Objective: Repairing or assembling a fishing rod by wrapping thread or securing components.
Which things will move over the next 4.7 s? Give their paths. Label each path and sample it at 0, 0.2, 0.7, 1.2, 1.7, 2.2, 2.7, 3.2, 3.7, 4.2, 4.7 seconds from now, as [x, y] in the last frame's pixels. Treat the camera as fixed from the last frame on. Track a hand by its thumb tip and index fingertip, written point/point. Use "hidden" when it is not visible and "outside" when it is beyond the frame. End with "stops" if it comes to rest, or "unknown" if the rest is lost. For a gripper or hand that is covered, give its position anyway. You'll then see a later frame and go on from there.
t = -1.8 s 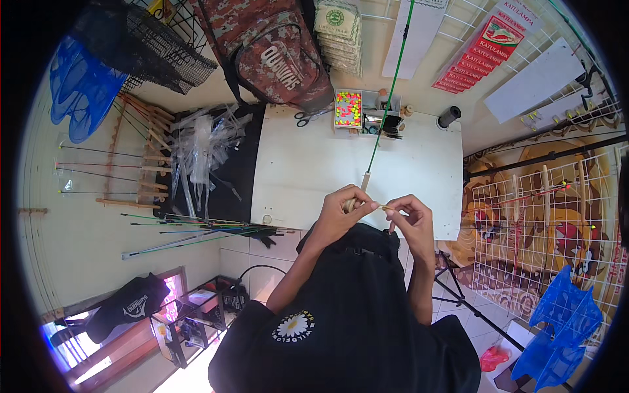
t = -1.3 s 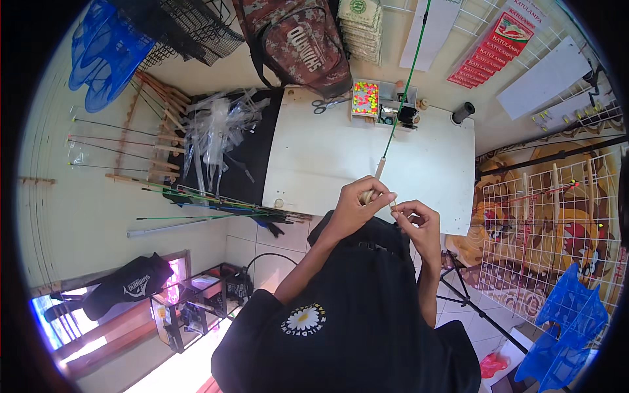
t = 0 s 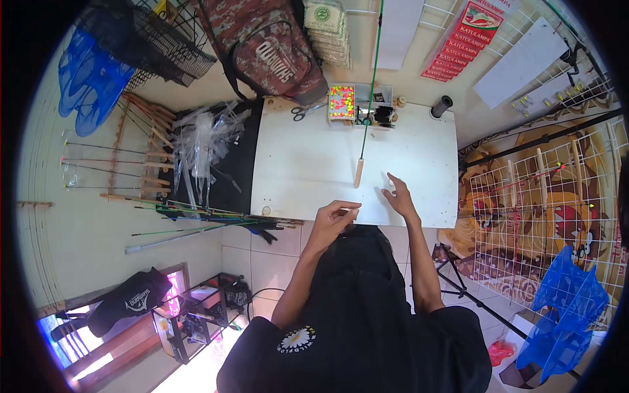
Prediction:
small wooden spool of line: [345, 213] [349, 213] [370, 206] [382, 202] [384, 200] [385, 194] [384, 192] [389, 196] [388, 193] [391, 196] [392, 197]
left hand: [357, 212]/[359, 206] [357, 213]/[356, 206] [372, 208]/[368, 197] [384, 206]/[379, 191] [383, 203]/[379, 184] [383, 202]/[380, 183] [384, 203]/[382, 184] [389, 208]/[384, 187] [392, 205]/[385, 186] [389, 206]/[386, 187] [386, 210]/[387, 187]
right hand: [382, 191]/[389, 176] [374, 195]/[378, 176] [374, 212]/[375, 197] [384, 209]/[387, 199] [386, 206]/[389, 195] [387, 204]/[387, 191] [392, 202]/[390, 185] [395, 204]/[395, 189] [397, 202]/[398, 189] [399, 196]/[399, 191] [395, 204]/[395, 191]

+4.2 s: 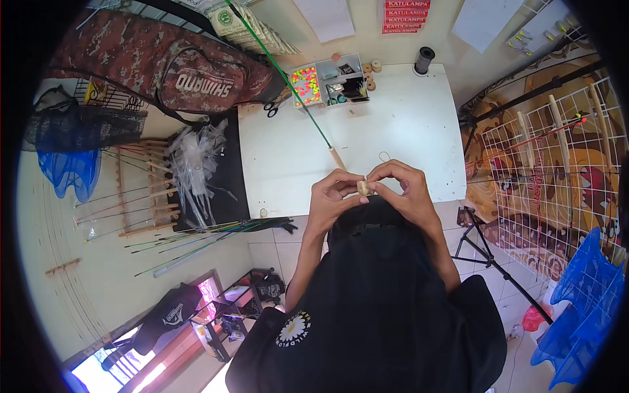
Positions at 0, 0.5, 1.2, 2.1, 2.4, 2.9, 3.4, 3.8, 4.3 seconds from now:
small wooden spool of line: [365, 188] [366, 190] [361, 195] [353, 181] [344, 173] [322, 167] [273, 173] [259, 190] [299, 185]
left hand: [366, 200]/[360, 178] [362, 204]/[359, 178] [358, 206]/[355, 185] [353, 192]/[349, 171] [345, 185]/[340, 166] [323, 176]/[317, 160] [271, 177]/[267, 166] [257, 191]/[254, 185] [305, 187]/[299, 179]
right hand: [373, 187]/[372, 181] [370, 197]/[368, 182] [370, 200]/[367, 189] [367, 180]/[367, 174] [384, 163]/[387, 162] [440, 141]/[440, 141] [497, 140]/[493, 138] [507, 145]/[499, 139] [484, 139]/[478, 141]

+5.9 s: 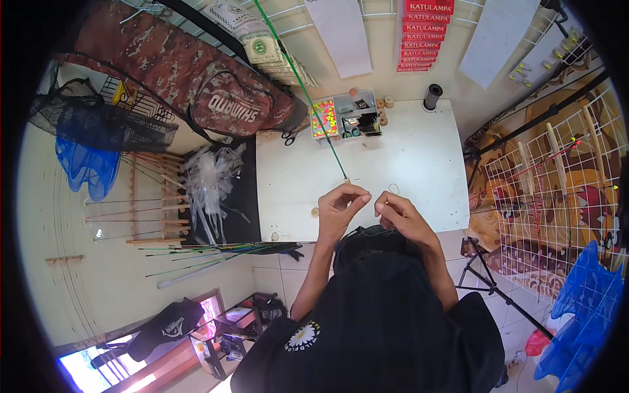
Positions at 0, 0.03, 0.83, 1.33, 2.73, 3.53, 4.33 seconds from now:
green fishing rod with wooden handle: [282, 46] [282, 46] [282, 46] [282, 46] [299, 42] [295, 57] [298, 60]
left hand: [367, 197]/[365, 194] [367, 196]/[365, 193] [370, 204]/[367, 200] [363, 205]/[361, 202] [350, 148]/[351, 138] [353, 163]/[353, 154] [356, 168]/[356, 157]
right hand: [378, 206]/[379, 215] [378, 206]/[378, 214] [383, 195]/[377, 177] [366, 204]/[361, 202] [372, 187]/[375, 193] [356, 164]/[360, 165] [358, 162]/[360, 164]

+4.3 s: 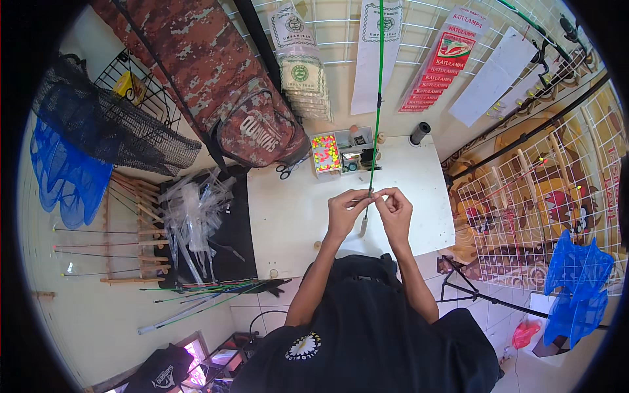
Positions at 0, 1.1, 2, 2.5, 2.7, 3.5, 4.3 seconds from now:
green fishing rod with wooden handle: [379, 100] [385, 101] [388, 102] [400, 107] [394, 110] [390, 101] [400, 107]
right hand: [376, 195]/[377, 197] [376, 195]/[377, 195] [380, 189]/[380, 187] [397, 137]/[395, 133] [399, 125]/[397, 120] [392, 171]/[384, 166] [404, 153]/[408, 135]

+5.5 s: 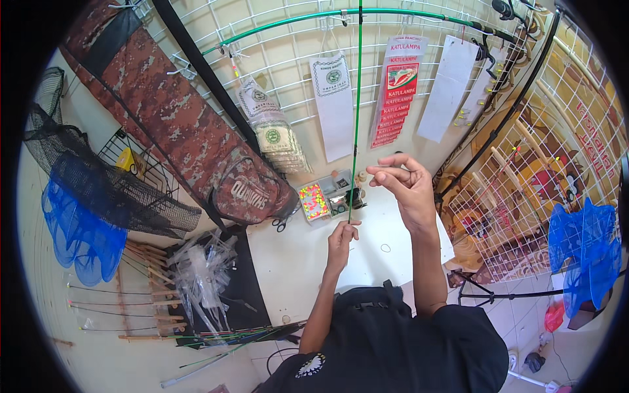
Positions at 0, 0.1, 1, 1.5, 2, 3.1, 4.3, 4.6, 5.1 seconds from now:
green fishing rod with wooden handle: [355, 150] [357, 151] [367, 159] [371, 163] [378, 154] [378, 154] [372, 164] stops
left hand: [349, 225]/[358, 224] [350, 225]/[360, 224] [357, 228]/[363, 227] [357, 231]/[364, 229] [362, 233]/[366, 222] [362, 245]/[359, 248] [363, 204]/[359, 184] [365, 203]/[366, 190] [364, 204]/[366, 189]

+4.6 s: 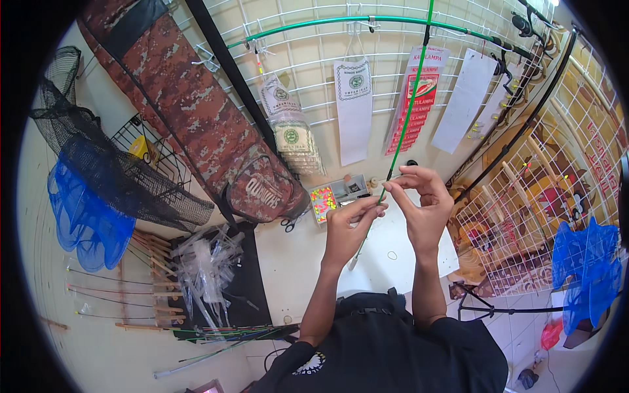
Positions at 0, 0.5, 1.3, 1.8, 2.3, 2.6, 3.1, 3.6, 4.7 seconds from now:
green fishing rod with wooden handle: [389, 175] [388, 174] [388, 180] [360, 198] [364, 220] [362, 235] [390, 227] [396, 226] [409, 216]
left hand: [379, 209]/[380, 196] [378, 210]/[380, 196] [365, 214]/[368, 200] [324, 230]/[330, 216] [334, 220]/[337, 199] [419, 198]/[422, 181] [429, 199]/[435, 186] [433, 198]/[437, 186] [433, 189]/[437, 178]
right hand: [390, 186]/[401, 169] [391, 182]/[399, 167] [404, 167]/[404, 164] [420, 155]/[417, 149] [430, 178]/[431, 173] [437, 192]/[437, 188] [446, 195]/[451, 185] [449, 192]/[453, 183] [453, 178]/[452, 172]

